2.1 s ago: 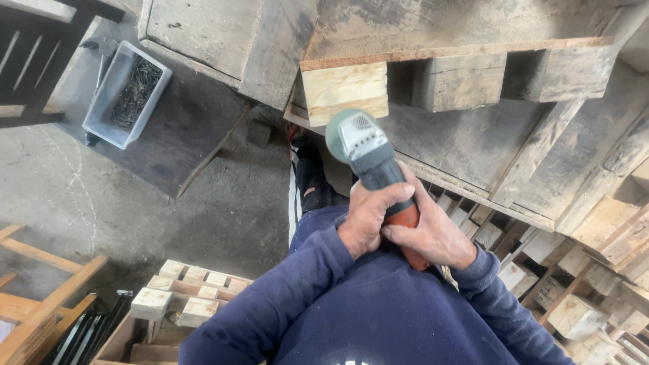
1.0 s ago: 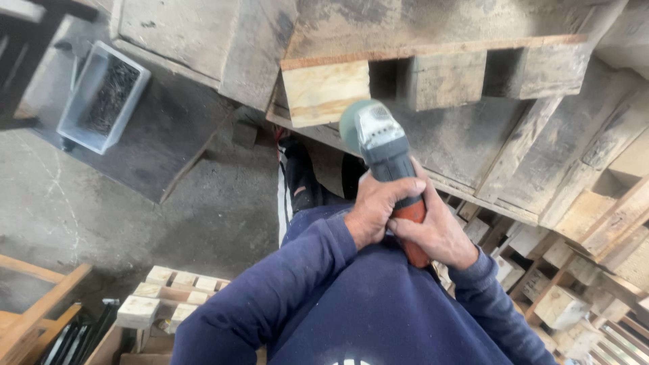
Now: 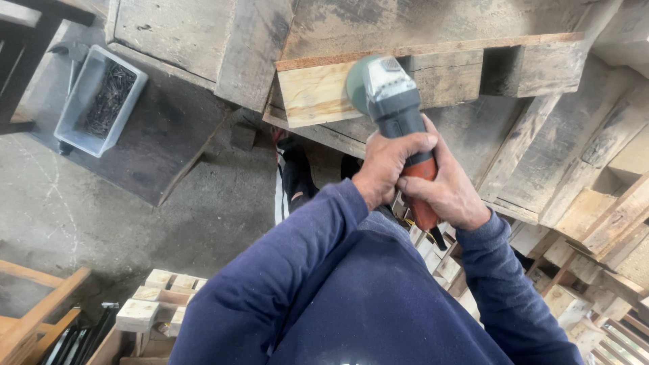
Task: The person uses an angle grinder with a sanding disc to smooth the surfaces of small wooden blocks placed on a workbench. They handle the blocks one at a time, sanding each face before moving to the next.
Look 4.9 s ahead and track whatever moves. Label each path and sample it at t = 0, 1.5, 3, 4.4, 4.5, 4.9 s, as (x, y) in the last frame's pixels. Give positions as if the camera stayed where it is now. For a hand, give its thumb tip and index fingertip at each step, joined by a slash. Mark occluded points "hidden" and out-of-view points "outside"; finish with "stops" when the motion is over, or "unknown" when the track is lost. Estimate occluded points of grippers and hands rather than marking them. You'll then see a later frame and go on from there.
left hand: (426, 139)/(419, 128) (410, 178)/(403, 163) (397, 108)/(390, 95) (584, 122)/(567, 113) (588, 120)/(570, 110) (542, 99)/(524, 93)
right hand: (404, 184)/(423, 114) (402, 221)/(405, 149) (399, 158)/(393, 79) (555, 161)/(569, 98) (559, 158)/(574, 94) (527, 144)/(532, 72)

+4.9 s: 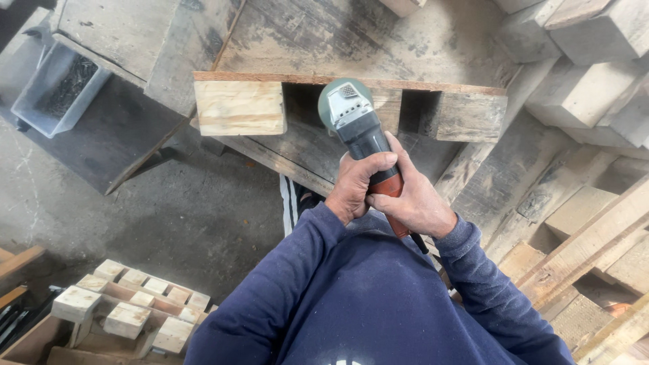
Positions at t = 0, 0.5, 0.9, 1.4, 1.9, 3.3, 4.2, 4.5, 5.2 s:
left hand: (389, 158)/(387, 148) (425, 158)/(423, 148) (456, 166)/(454, 156) (443, 165)/(438, 152) (412, 173)/(410, 162) (387, 183)/(385, 170) (384, 205)/(380, 190) (398, 206)/(397, 192) (391, 204)/(389, 188)
right hand: (372, 200)/(389, 129) (404, 196)/(426, 133) (429, 203)/(455, 142) (416, 202)/(440, 139) (393, 212)/(412, 145) (372, 223)/(381, 156) (370, 243)/(379, 178) (380, 242)/(393, 178) (378, 242)/(386, 177)

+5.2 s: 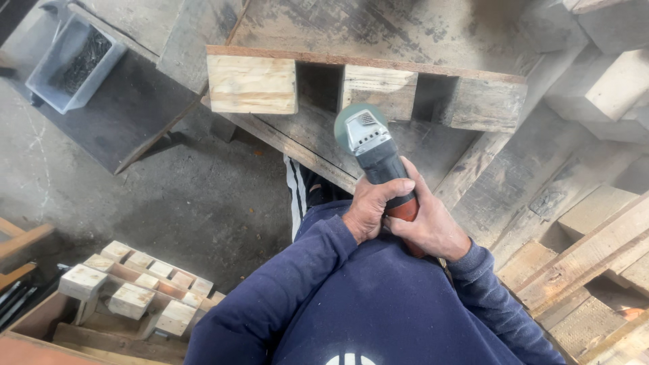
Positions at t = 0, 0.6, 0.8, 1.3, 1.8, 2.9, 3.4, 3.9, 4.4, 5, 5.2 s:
left hand: (406, 183)/(405, 168) (464, 196)/(460, 183) (472, 198)/(467, 184) (450, 192)/(446, 176) (441, 192)/(436, 178) (486, 182)/(475, 168) (491, 177)/(484, 169) (491, 172)/(482, 163) (487, 165)/(479, 159) (470, 186)/(464, 175) (465, 187)/(456, 176)
right hand: (390, 221)/(402, 156) (434, 227)/(462, 169) (441, 228)/(469, 170) (428, 226)/(449, 162) (421, 227)/(437, 163) (456, 213)/(480, 155) (457, 210)/(482, 146) (455, 203)/(481, 142) (456, 198)/(481, 142) (441, 223)/(467, 160) (437, 218)/(461, 157)

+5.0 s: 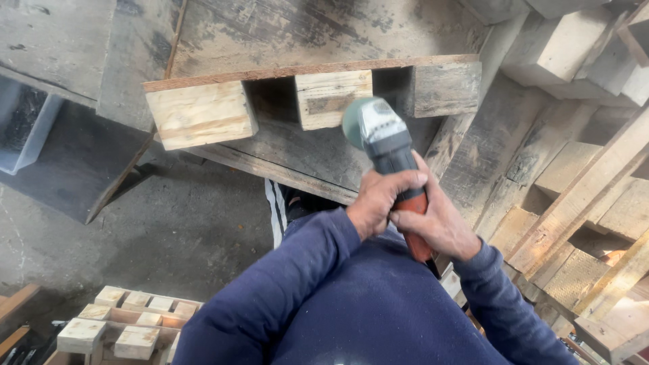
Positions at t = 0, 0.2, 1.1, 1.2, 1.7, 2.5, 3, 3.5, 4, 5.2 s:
left hand: (418, 175)/(414, 164) (414, 178)/(407, 166) (401, 177)/(400, 168) (399, 178)/(396, 164) (389, 179)/(388, 166) (352, 179)/(355, 167) (347, 183)/(349, 170) (359, 176)/(361, 164) (394, 173)/(395, 161) (358, 158)/(359, 145)
right hand: (395, 219)/(412, 149) (389, 215)/(405, 148) (378, 220)/(395, 150) (372, 222)/(386, 149) (366, 221)/(383, 150) (330, 226)/(343, 151) (327, 228)/(342, 154) (338, 216)/(352, 145) (371, 208)/(396, 144) (344, 202)/(359, 130)

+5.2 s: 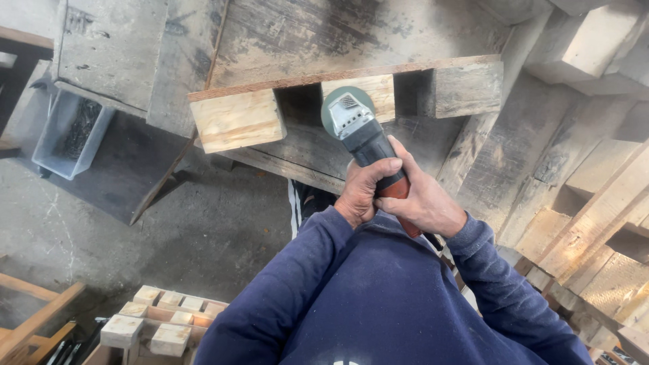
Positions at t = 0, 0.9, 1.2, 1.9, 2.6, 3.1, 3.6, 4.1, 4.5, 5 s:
left hand: (395, 162)/(394, 150) (438, 160)/(435, 153) (442, 162)/(439, 154) (414, 191)/(411, 178) (433, 190)/(430, 178) (445, 183)/(444, 174) (422, 179)/(420, 167) (400, 188)/(398, 175) (443, 176)/(441, 169) (418, 190)/(412, 178)
right hand: (381, 204)/(394, 135) (417, 197)/(433, 132) (419, 196)/(440, 134) (388, 218)/(418, 160) (409, 217)/(436, 161) (417, 209)/(448, 157) (393, 208)/(428, 154) (377, 217)/(404, 159) (414, 203)/(448, 152) (392, 219)/(420, 160)

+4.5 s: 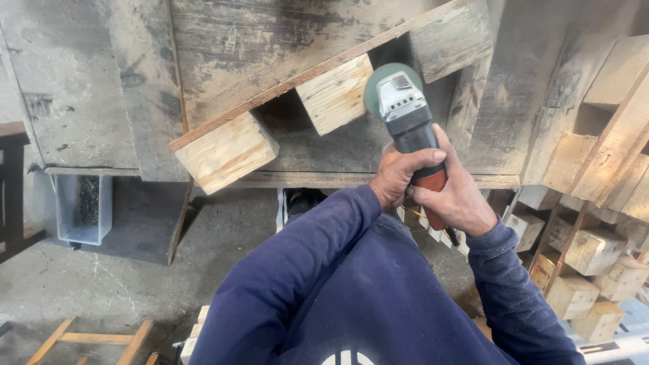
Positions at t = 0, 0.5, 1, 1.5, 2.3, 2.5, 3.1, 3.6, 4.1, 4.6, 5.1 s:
left hand: (436, 154)/(435, 143) (413, 176)/(406, 162) (417, 168)/(410, 154) (390, 156)/(387, 147) (397, 151)/(395, 143) (404, 170)/(397, 155) (430, 176)/(421, 166) (435, 188)/(427, 172) (397, 195)/(393, 179) (415, 185)/(408, 168) (434, 168)/(425, 152)
right hand: (413, 190)/(437, 123) (393, 216)/(407, 144) (391, 208)/(407, 136) (369, 199)/(383, 127) (376, 194)/(395, 125) (379, 210)/(397, 138) (403, 209)/(427, 149) (406, 220)/(432, 163) (379, 230)/(392, 164) (397, 219)/(410, 154) (412, 202)/(423, 137)

